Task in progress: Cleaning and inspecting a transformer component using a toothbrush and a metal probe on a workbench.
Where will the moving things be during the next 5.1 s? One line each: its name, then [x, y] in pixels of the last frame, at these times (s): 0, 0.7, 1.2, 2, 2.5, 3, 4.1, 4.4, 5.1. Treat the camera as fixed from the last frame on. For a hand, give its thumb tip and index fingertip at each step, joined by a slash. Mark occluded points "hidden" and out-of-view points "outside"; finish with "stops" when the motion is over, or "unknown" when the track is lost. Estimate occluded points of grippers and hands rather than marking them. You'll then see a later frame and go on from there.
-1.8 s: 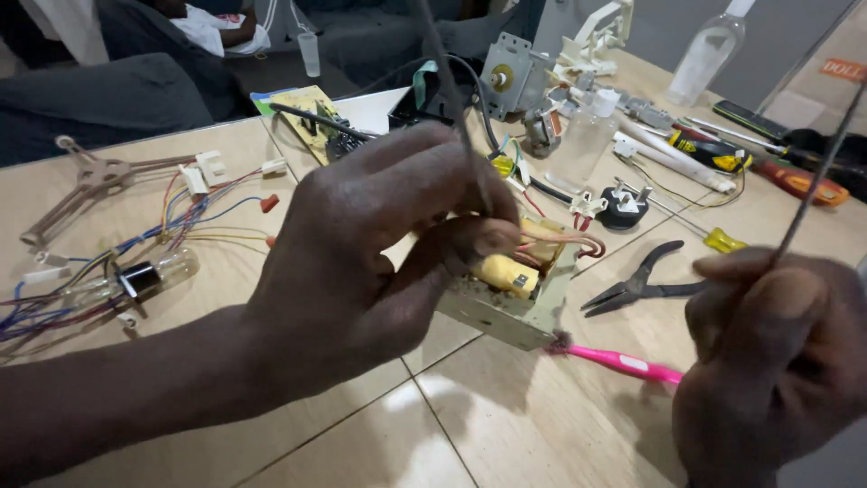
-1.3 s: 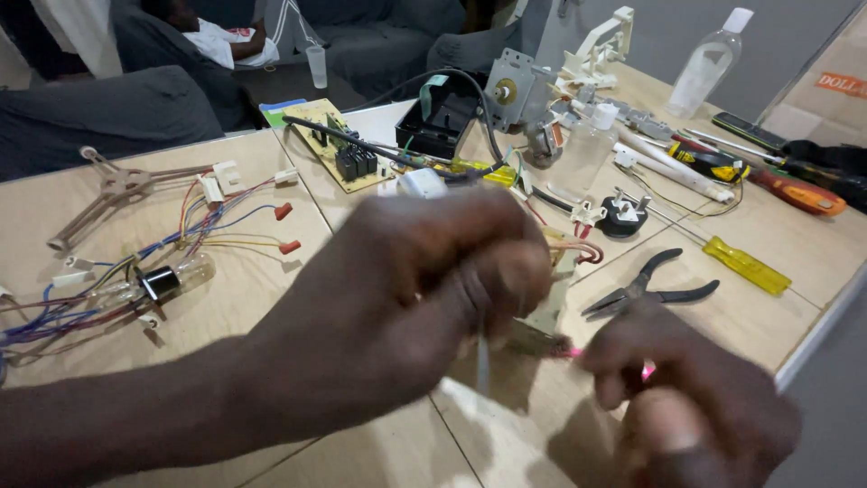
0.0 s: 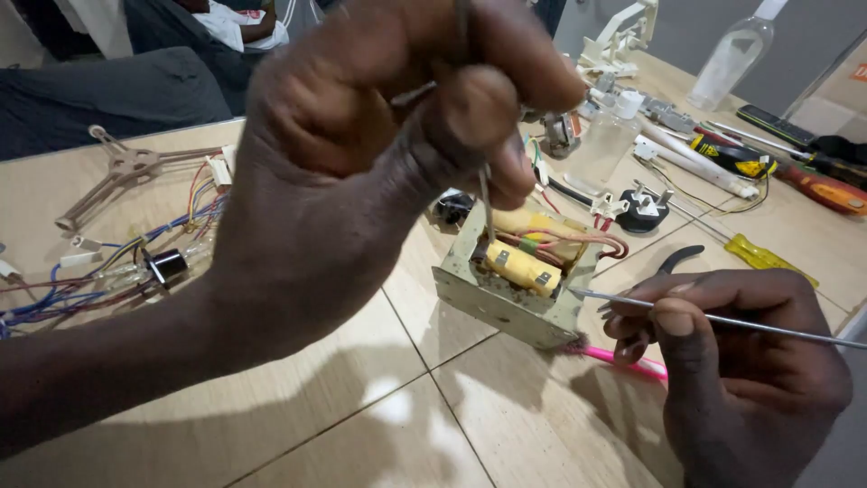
long metal needle probe with eye: [482, 174] [530, 177] [478, 257] [411, 359] [381, 243] [355, 239] [357, 248] stops
long thin metal probe: [725, 321] [702, 317] [709, 341] [696, 375] [657, 357] [631, 366] [643, 367] stops
transformer with yellow coils: [526, 275] [526, 275] [526, 275] [526, 275] [524, 246] [518, 251] stops
left hand: [515, 222]/[572, 157] [551, 234]/[542, 222] [485, 411]/[433, 402] [526, 318]/[551, 258] [478, 263]/[496, 203] [477, 270]/[443, 257] [476, 275]/[448, 264] stops
right hand: [676, 296]/[688, 302] [679, 292]/[691, 294] [655, 306]/[673, 315] [645, 338]/[680, 345] [586, 310]/[611, 298] [572, 337]/[609, 345] stops

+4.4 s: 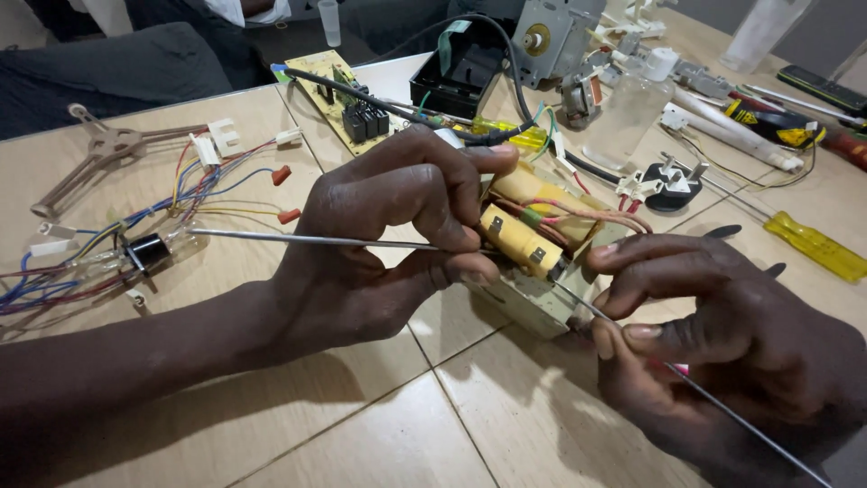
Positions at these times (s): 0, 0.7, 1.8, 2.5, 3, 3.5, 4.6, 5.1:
long metal needle probe with eye: [339, 241] [339, 243] [341, 245] [344, 252] [341, 258] [346, 259] [339, 268] [336, 262]
long thin metal probe: [688, 381] [687, 382] [686, 374] [706, 315] [675, 347] stops
pink toothbrush: [677, 369] [677, 369] [677, 369] [677, 369] [665, 377] [755, 381] [595, 336] [624, 342]
right hand: [597, 337]/[637, 346] [596, 341]/[639, 346] [594, 325]/[640, 330] [703, 330]/[696, 316] [699, 389]/[685, 370] [798, 453]/[794, 419] [665, 437]/[603, 386] [661, 401]/[639, 400]

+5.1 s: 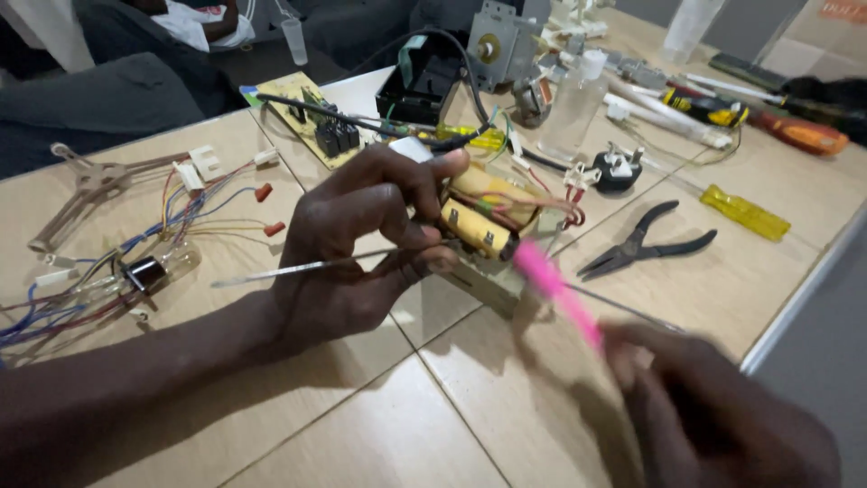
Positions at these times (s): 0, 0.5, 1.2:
pink toothbrush: [572, 306] [597, 295] [552, 323]
right hand: [613, 356]/[598, 359] [656, 355]/[621, 343] [608, 392]/[567, 359]

